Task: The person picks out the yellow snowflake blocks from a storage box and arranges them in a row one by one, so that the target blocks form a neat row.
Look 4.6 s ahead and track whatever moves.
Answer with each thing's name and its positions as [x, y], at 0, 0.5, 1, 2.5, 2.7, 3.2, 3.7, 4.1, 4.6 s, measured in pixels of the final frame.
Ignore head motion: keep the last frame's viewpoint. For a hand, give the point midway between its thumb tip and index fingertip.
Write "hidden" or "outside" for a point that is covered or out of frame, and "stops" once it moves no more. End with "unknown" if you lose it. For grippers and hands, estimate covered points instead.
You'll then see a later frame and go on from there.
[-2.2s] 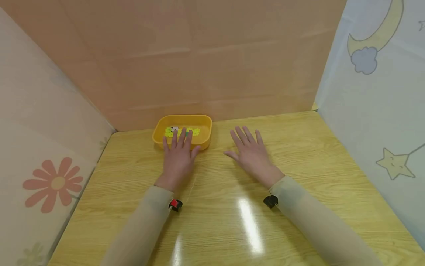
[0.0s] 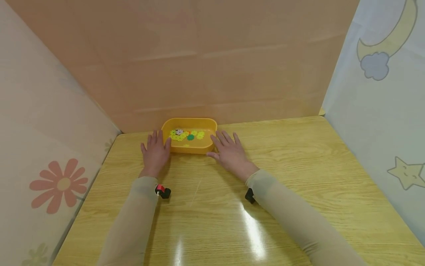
orange plastic storage box: [190, 135] [191, 137] [196, 140] [220, 150] [222, 151] [228, 155] stops
yellow snowflake block: [201, 135] [202, 137] [207, 139] [229, 149] [231, 150] [237, 153] stops
yellow snowflake block: hidden [188, 148] [194, 151] [217, 162] [220, 164] [226, 169] stops
right hand: [212, 145] [214, 146] [221, 148] [254, 158] [257, 160] [265, 163] [265, 163] [260, 154] [243, 150]

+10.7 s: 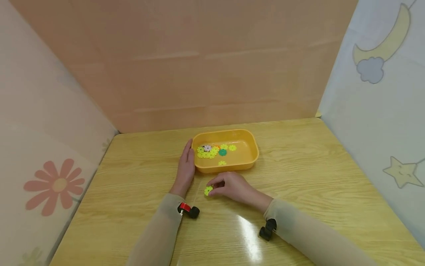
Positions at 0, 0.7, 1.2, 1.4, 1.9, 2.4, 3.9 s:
right hand: [210, 193] [210, 196] [210, 196] [211, 196] [220, 192] [231, 164] [234, 144]

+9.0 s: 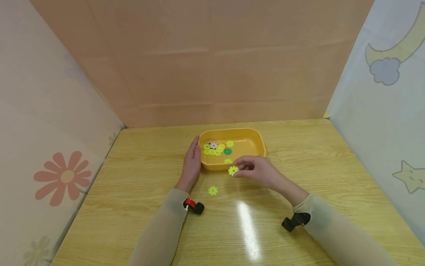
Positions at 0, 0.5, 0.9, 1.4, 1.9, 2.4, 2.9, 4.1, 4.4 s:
yellow snowflake block: [233, 171] [228, 185] [226, 189] stops
right hand: [237, 174] [232, 188] [228, 192] [225, 194] [227, 193] [226, 193] [227, 191] [238, 150] [234, 150]

